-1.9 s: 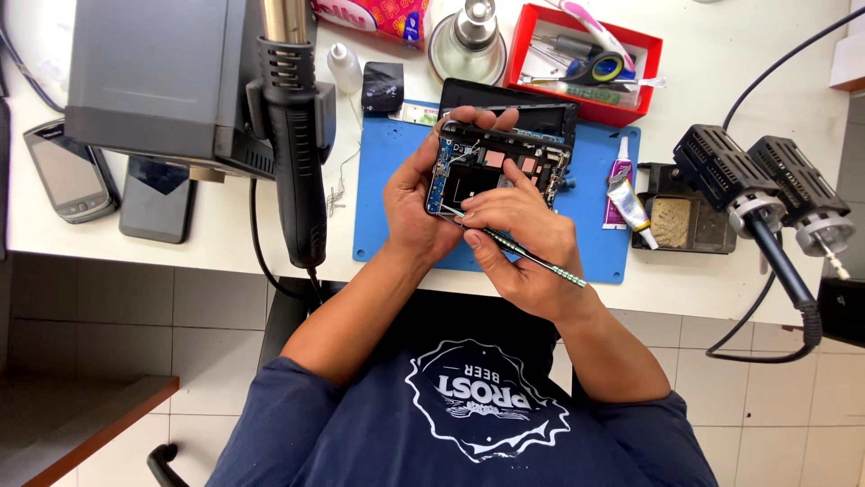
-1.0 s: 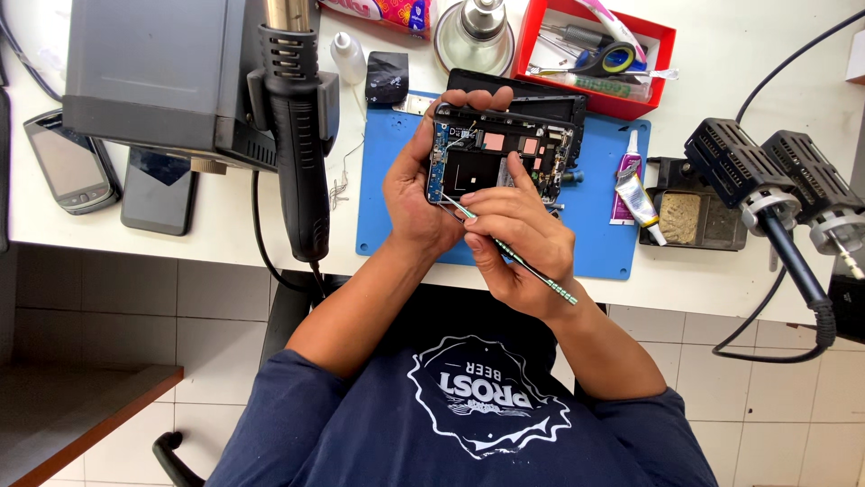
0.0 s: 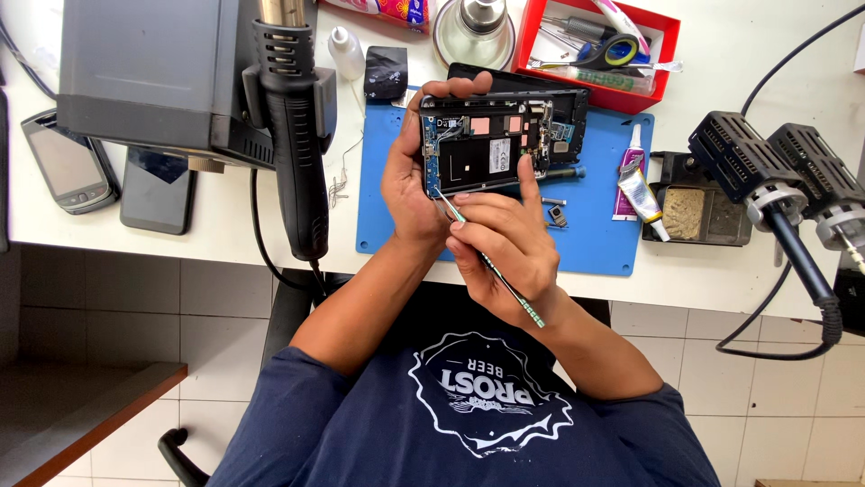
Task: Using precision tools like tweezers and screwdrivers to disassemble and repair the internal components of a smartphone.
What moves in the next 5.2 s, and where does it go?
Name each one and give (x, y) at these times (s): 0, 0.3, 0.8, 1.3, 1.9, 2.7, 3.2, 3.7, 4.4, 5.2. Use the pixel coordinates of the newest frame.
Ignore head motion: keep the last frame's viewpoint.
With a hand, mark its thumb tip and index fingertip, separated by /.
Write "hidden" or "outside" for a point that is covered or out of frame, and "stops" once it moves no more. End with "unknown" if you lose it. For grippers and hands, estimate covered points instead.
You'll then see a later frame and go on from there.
metal tweezers: (489, 261) (474, 259) (463, 246) (458, 240) (463, 235) (477, 235) (476, 232) (468, 227) (470, 226) (506, 229)
left hand: (419, 121)/(445, 95) (412, 113)/(437, 91) (409, 116)/(426, 93) (405, 119)/(421, 94) (412, 122)/(429, 100) (411, 121)/(430, 98) (411, 124)/(427, 100) (412, 123)/(428, 102) (409, 124)/(424, 102) (396, 125)/(418, 102)
right hand: (454, 241)/(452, 231) (447, 246)/(448, 232) (430, 244)/(438, 220) (430, 240)/(432, 227) (433, 231)/(436, 225) (442, 238)/(448, 211) (447, 223)/(447, 211) (443, 218)/(442, 211) (442, 219)/(442, 205) (488, 225)/(492, 187)

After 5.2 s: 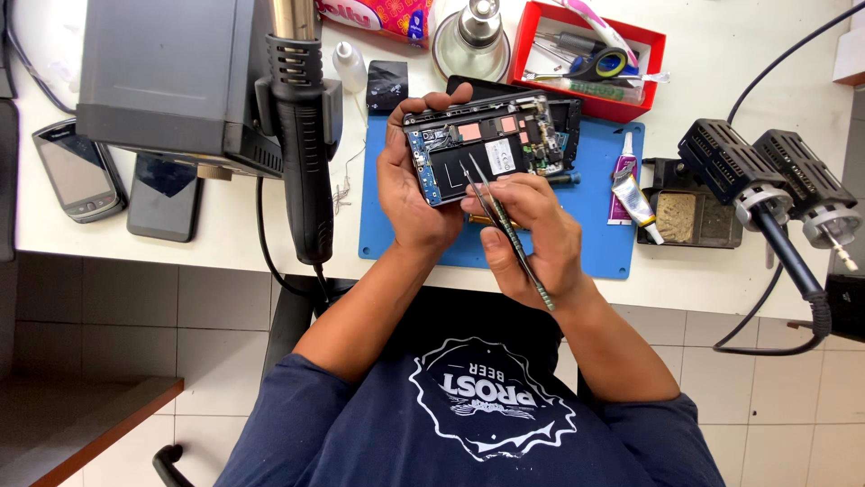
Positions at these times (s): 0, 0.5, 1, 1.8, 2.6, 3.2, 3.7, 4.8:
opened smartphone chassis: (484, 146) (484, 151) (485, 155) (492, 160) stops
metal tweezers: (508, 231) (522, 246) (520, 244) (486, 250) (486, 248) (481, 248) (485, 250) (548, 300)
small blue circuit board: (422, 165) (422, 167) (424, 170) (434, 171) stops
left hand: (401, 134)/(422, 112) (398, 131)/(429, 106) (399, 134)/(430, 111) (395, 137)/(430, 114) (398, 139)/(434, 117) (419, 140)/(433, 115) stops
right hand: (490, 228)/(494, 191) (489, 235)/(477, 218) (486, 232)/(475, 217) (451, 218)/(449, 208) (457, 225)/(456, 209) (448, 228)/(450, 211) (452, 231)/(455, 214) (517, 289)/(498, 230)

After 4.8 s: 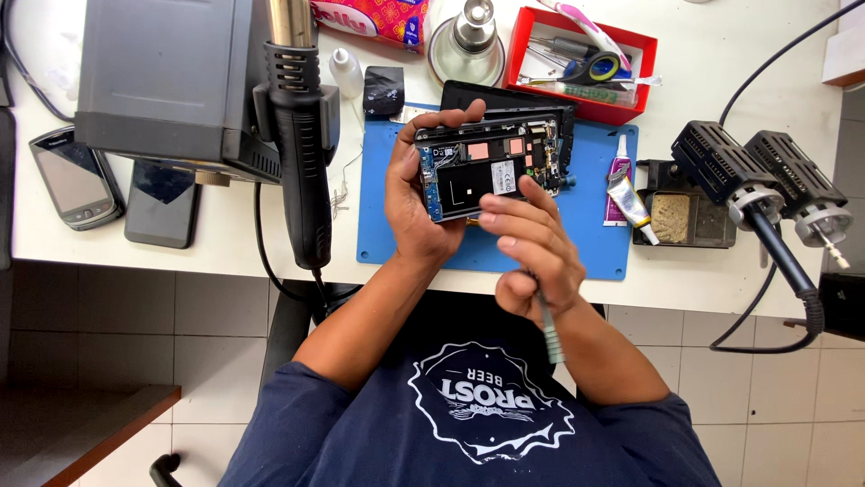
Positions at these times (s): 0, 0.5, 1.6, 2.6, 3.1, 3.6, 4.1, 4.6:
opened smartphone chassis: (489, 166) (481, 161) (489, 177) (486, 179) (479, 172) (486, 180) (491, 184) (491, 195)
metal tweezers: (543, 304) (482, 226) (507, 213) (524, 174) (605, 155) (618, 158) (590, 153) (586, 152)
small blue circuit board: (430, 183) (430, 185) (441, 189) (455, 189) (523, 148) (539, 143) (528, 137) (514, 142)
left hand: (414, 151)/(432, 122) (406, 158)/(429, 130) (415, 159)/(445, 133) (416, 157)/(445, 132) (418, 152)/(425, 117) (417, 156)/(425, 126) (434, 163)/(435, 128) (443, 167)/(436, 135)
right hand: (512, 294)/(493, 236) (453, 190)/(457, 156) (464, 170)/(470, 166) (472, 155)/(473, 156) (551, 122)/(548, 119) (568, 129)/(564, 128) (546, 122)/(544, 124) (540, 124)/(536, 123)

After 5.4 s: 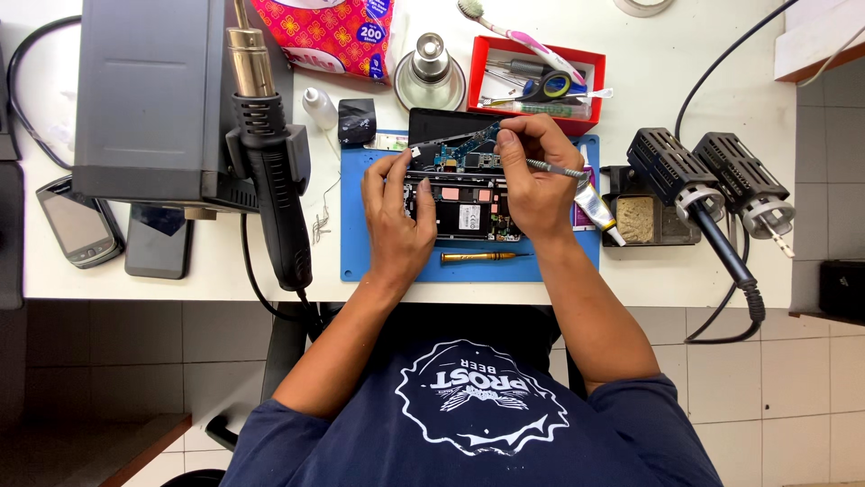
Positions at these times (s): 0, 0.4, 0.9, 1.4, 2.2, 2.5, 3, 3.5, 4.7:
metal tweezers: (538, 164) (530, 158) (533, 167) (530, 172) (513, 179) (510, 176) (509, 182) (504, 201) (513, 181)
small blue circuit board: (476, 141) (454, 135) (450, 154) (446, 155) (439, 154) (439, 153) (439, 155) (439, 158) (452, 158)
left hand: (422, 183)/(411, 150) (430, 142)/(445, 154) (422, 150)/(435, 175) (420, 155)/(435, 177) (418, 158)/(437, 152) (418, 157)/(438, 149) (418, 162)/(437, 147) (416, 164)/(434, 144) (434, 155)/(453, 169)
right hand: (505, 129)/(501, 129) (480, 134)/(478, 115) (477, 153)/(470, 141) (472, 155)/(468, 148) (468, 156)/(467, 154) (467, 154)/(468, 151) (469, 153)/(467, 149) (472, 157)/(464, 158) (471, 159)/(460, 166)

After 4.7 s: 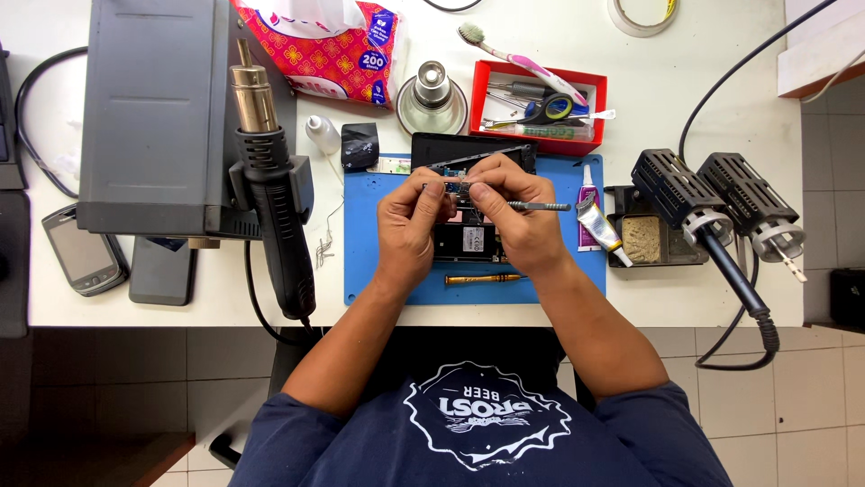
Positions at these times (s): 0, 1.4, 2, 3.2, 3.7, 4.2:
metal tweezers: (518, 206) (535, 186) (536, 183) (562, 167) (550, 173) (556, 171)
small blue circuit board: (456, 183) (459, 183) (456, 180) (474, 169) (461, 171) (469, 168)
left hand: (437, 180)/(457, 194) (425, 180)/(456, 175) (423, 180)/(443, 179) (443, 176)/(455, 155) (428, 175)/(441, 153) (438, 174)/(450, 152)
right hand: (475, 184)/(464, 190) (486, 167)/(469, 188) (487, 170)/(476, 187) (511, 147)/(508, 172) (494, 158)/(490, 151) (507, 152)/(496, 152)

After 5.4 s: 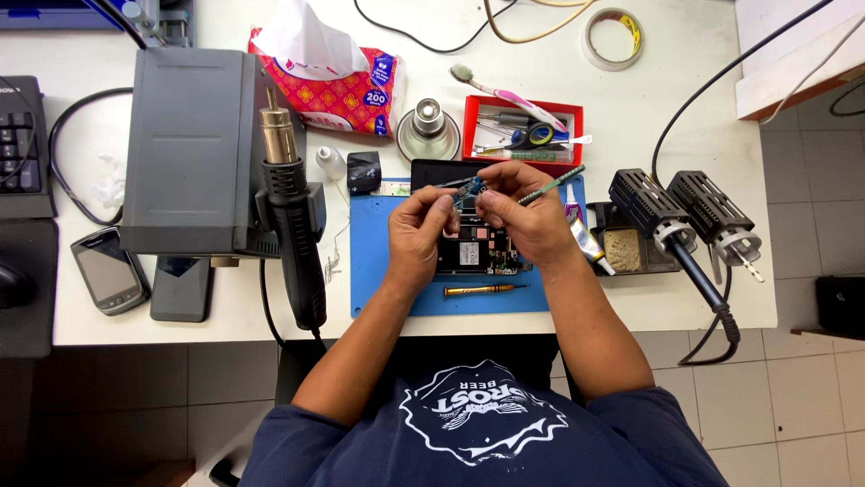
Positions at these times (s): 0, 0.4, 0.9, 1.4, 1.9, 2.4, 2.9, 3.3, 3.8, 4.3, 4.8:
metal tweezers: (538, 193) (529, 203) (519, 212) (520, 212) (523, 211) (520, 213) (524, 211) (525, 216) (522, 218) (513, 240) (512, 246)
small blue circuit board: (466, 193) (458, 196) (462, 205) (459, 202) (458, 201) (449, 199) (453, 200) (456, 200) (450, 202) stops
left hand: (448, 199)/(456, 191) (427, 200)/(440, 187) (431, 202)/(445, 193) (431, 208)/(442, 184) (445, 204)/(450, 182) (444, 204)/(448, 219) (448, 206)/(452, 218) (453, 208)/(457, 221) (443, 208)/(453, 227) (445, 208)/(450, 193) (443, 206)/(451, 203)
right hand: (485, 193)/(482, 172) (474, 203)/(475, 179) (469, 218)/(470, 184) (468, 215)/(468, 191) (466, 215)/(468, 195) (468, 208)/(470, 203) (471, 203)/(474, 206) (476, 201)/(479, 208) (477, 205)/(474, 206) (471, 212)/(469, 206) (466, 216)/(467, 212)

